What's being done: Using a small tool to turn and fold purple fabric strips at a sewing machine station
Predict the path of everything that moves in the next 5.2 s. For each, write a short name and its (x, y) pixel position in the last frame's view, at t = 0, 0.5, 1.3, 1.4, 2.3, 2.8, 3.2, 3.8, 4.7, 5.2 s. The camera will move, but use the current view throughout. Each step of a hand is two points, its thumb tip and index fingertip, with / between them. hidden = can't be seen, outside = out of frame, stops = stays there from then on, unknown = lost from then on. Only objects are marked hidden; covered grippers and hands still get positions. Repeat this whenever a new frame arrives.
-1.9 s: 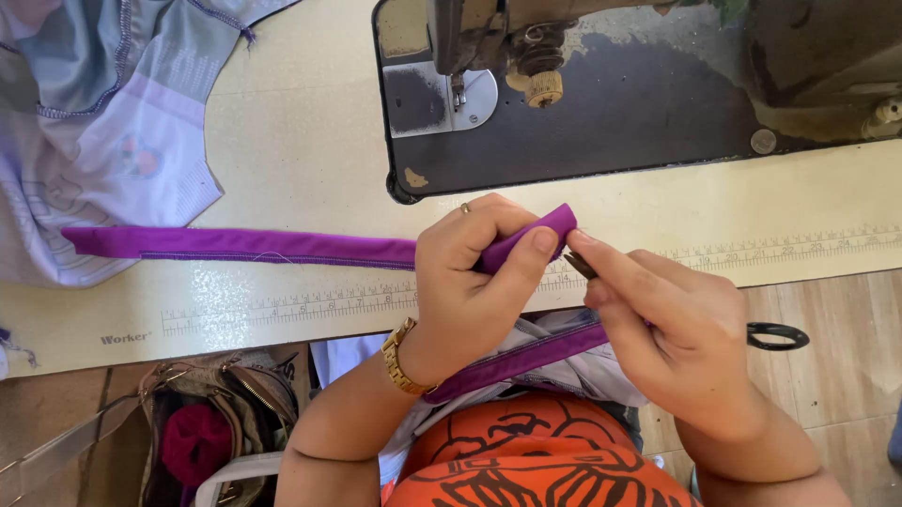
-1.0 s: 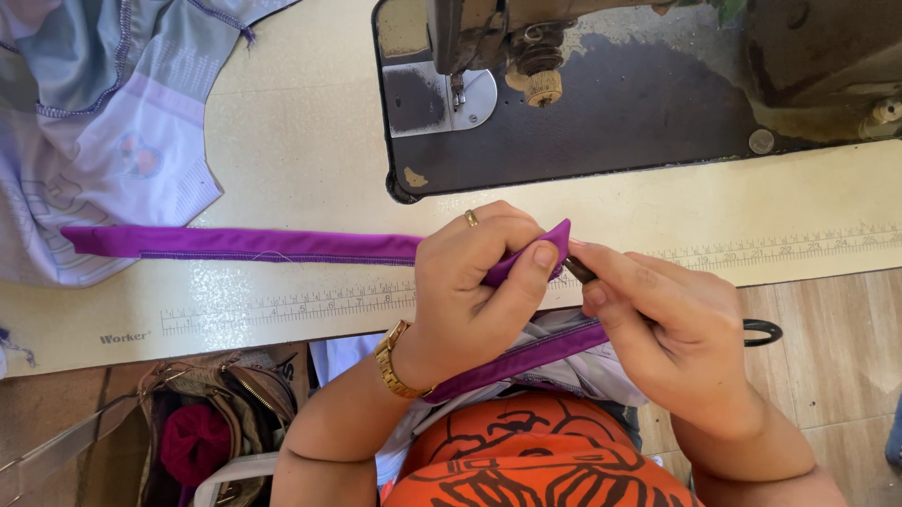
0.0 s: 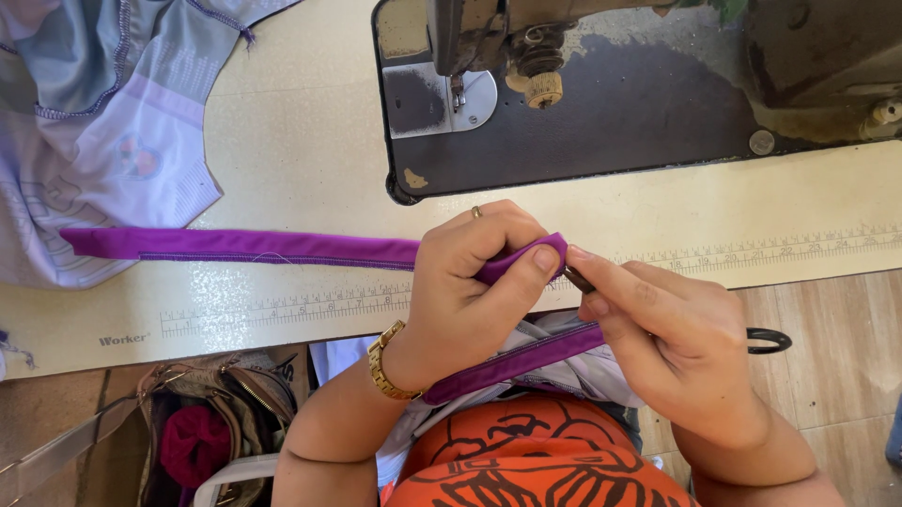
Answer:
black-handled scissors: (657, 313) (659, 314) (659, 315) (653, 314) (665, 319) (666, 318) (666, 319) (664, 318) (680, 304) (695, 284)
left hand: (549, 247)/(545, 267) (549, 251)/(543, 272) (556, 254)/(544, 275) (553, 249)/(547, 273) (554, 250)/(552, 270) (559, 256)/(554, 272) (557, 254)/(553, 274) (557, 258)/(552, 281) (553, 251)/(541, 279) (524, 209)/(526, 238)
right hand: (605, 295)/(575, 255) (601, 297)/(573, 257) (594, 300)/(573, 262) (594, 294)/(577, 261) (608, 297)/(585, 262) (607, 293)/(585, 259) (602, 296)/(584, 262) (603, 298)/(589, 267) (597, 305)/(586, 279) (619, 285)/(592, 265)

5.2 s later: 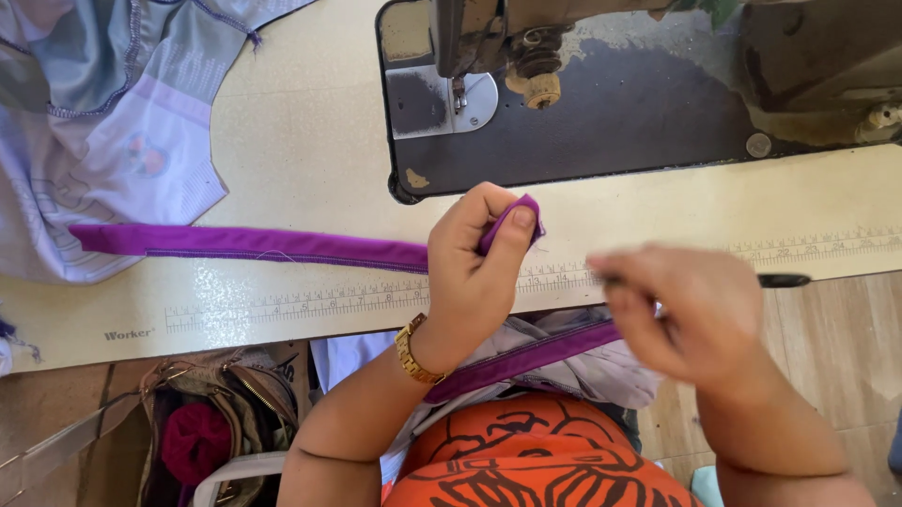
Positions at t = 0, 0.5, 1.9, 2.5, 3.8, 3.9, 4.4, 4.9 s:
long purple fabric strip: (358, 252) (360, 249) (369, 277) (371, 275) (371, 275) (371, 275) (371, 277) (369, 285)
black-handled scissors: (691, 280) (719, 177) stops
left hand: (525, 207)/(527, 236) (536, 203)/(512, 242) (582, 300)/(573, 293) (552, 242)/(539, 269) (584, 290)/(555, 297) (577, 288)/(552, 298) (567, 288)/(541, 298) (511, 244)/(520, 262)
right hand: (617, 282)/(592, 263) (585, 173)/(601, 144) (646, 280)/(643, 282) (589, 241)/(586, 252) (661, 267)/(661, 269) (674, 258)/(672, 262) (748, 220)/(754, 223) (900, 200)/(893, 209)

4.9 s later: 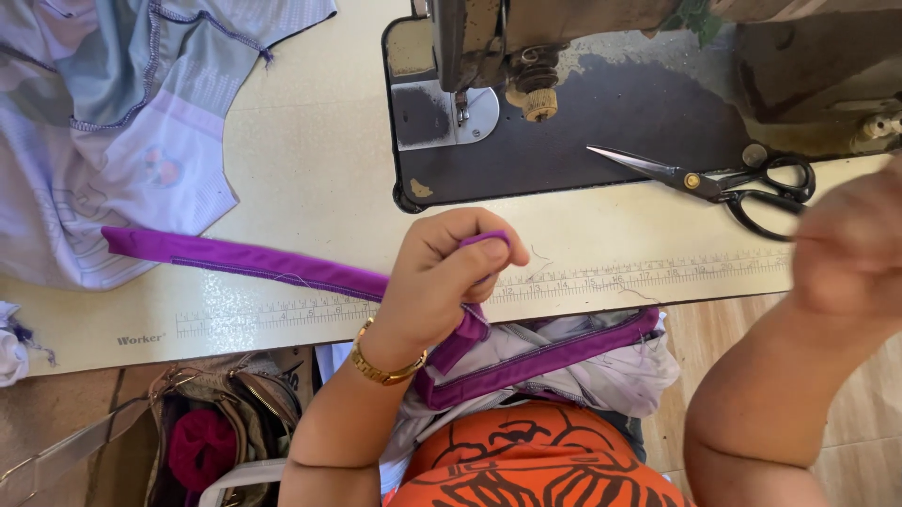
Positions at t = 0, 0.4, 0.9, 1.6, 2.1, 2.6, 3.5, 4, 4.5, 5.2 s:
long purple fabric strip: (375, 287) (385, 281) (380, 283) (381, 288) (378, 285) (377, 276) (372, 264) (370, 262) (374, 270) (381, 271)
black-handled scissors: (710, 186) (710, 186) (710, 186) (710, 186) (708, 179) (706, 252) (613, 310) (613, 311) (599, 313) (722, 313)
left hand: (511, 248)/(521, 265) (539, 247)/(555, 210) (549, 285)/(535, 294) (555, 265)/(539, 285) (496, 229)/(509, 239) (510, 224)/(494, 262) (527, 238)/(507, 271) (531, 251)/(507, 278) (540, 244)/(512, 281) (524, 224)/(515, 258)
right hand: (891, 204)/(886, 213) (545, 274)/(568, 257) (582, 271)/(588, 290) (576, 275)/(592, 283) (642, 175)/(655, 136) (649, 230)/(627, 207) (596, 305)/(560, 253) (594, 301)/(556, 253) (593, 304)/(566, 263) (744, 311)/(757, 233)

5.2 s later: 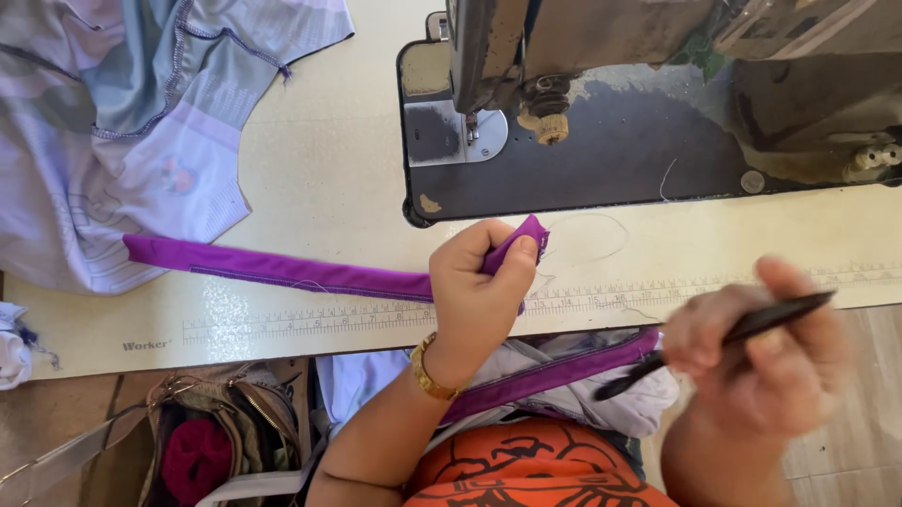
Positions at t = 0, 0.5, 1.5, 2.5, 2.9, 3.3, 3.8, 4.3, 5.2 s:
long purple fabric strip: (395, 284) (391, 285) (395, 288) (395, 291) (411, 314) stops
black-handled scissors: (726, 334) (726, 229) (729, 219) stops
left hand: (534, 243)/(525, 275) (516, 234)/(517, 245) (556, 253)/(548, 260) (536, 239)/(544, 250) (513, 229)/(517, 234) (527, 245)/(533, 254) (544, 260)/(529, 226) (545, 255)/(560, 253) (546, 270)/(551, 282)
right hand: (747, 332)/(759, 258) (628, 189)/(626, 169) (590, 264)/(582, 269) (556, 263)/(559, 276) (577, 275)/(580, 273) (562, 260)/(561, 255) (558, 246)/(566, 248) (574, 245)/(568, 251) (582, 234)/(579, 232)

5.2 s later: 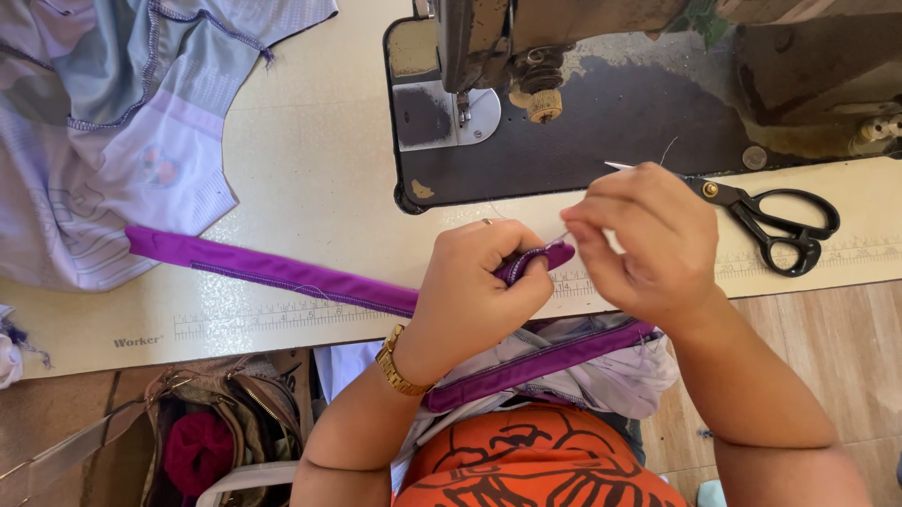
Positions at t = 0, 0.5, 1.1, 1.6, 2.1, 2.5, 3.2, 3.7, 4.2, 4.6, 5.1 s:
black-handled scissors: (729, 196) (732, 198) (638, 239) (685, 200) (711, 188) (711, 188) (688, 239) (665, 244) (635, 257) (660, 198) (698, 174)
left hand: (537, 254)/(543, 267) (520, 231)/(520, 247) (531, 228)/(537, 225) (538, 233)/(540, 231) (550, 243)/(549, 243) (551, 247)/(551, 246) (526, 238)/(511, 259) (539, 258)/(511, 274) (551, 268)/(553, 268) (527, 241)/(524, 252) (523, 232)/(523, 245)
right hand: (574, 216)/(570, 214) (667, 163)/(655, 152) (569, 242)/(560, 242) (612, 175)/(617, 183) (564, 241)/(551, 206) (635, 184)/(622, 185) (598, 213)/(580, 220) (562, 238)/(562, 222) (585, 263)/(556, 236) (630, 197)/(616, 176) (626, 203)/(622, 175)

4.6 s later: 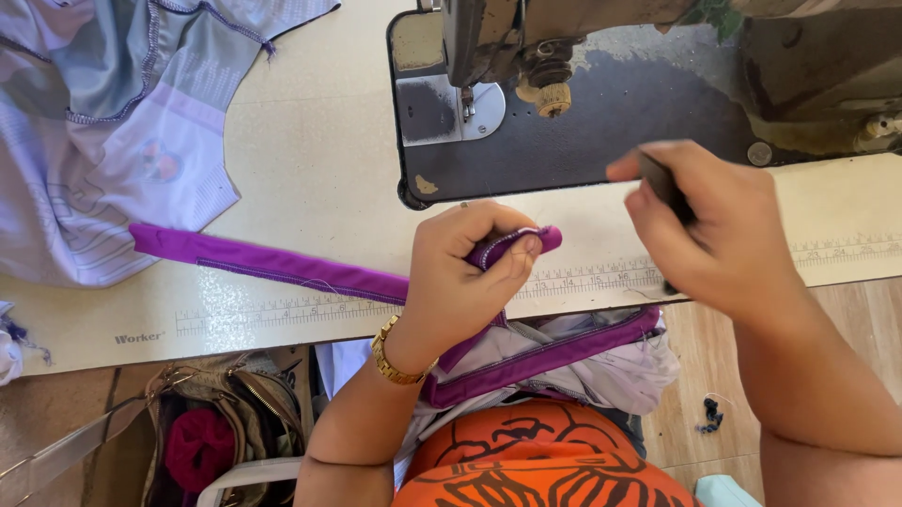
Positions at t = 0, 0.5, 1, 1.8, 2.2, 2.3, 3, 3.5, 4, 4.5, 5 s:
long purple fabric strip: (396, 289) (401, 287) (397, 282) (400, 280) (401, 280) (402, 279) (385, 280) (401, 286) (408, 282) (415, 284) (427, 295)
black-handled scissors: (668, 194) (709, 171) stops
left hand: (533, 238)/(530, 249) (530, 228)/(530, 241) (524, 226)/(527, 234) (543, 233)/(540, 230) (540, 232)/(525, 229) (541, 237)/(524, 236) (516, 223)/(508, 239) (553, 268)/(544, 273) (548, 266)/(553, 251) (555, 262)/(557, 267) (569, 287)/(562, 292)
right hand: (637, 193)/(623, 172) (634, 199)/(630, 170) (626, 375)/(641, 359) (606, 235)/(590, 233) (587, 280)/(592, 299) (593, 301)/(597, 315) (628, 403)/(641, 416) (569, 259)/(572, 259) (575, 243)/(581, 228) (588, 239)/(579, 254) (589, 308)/(592, 312)

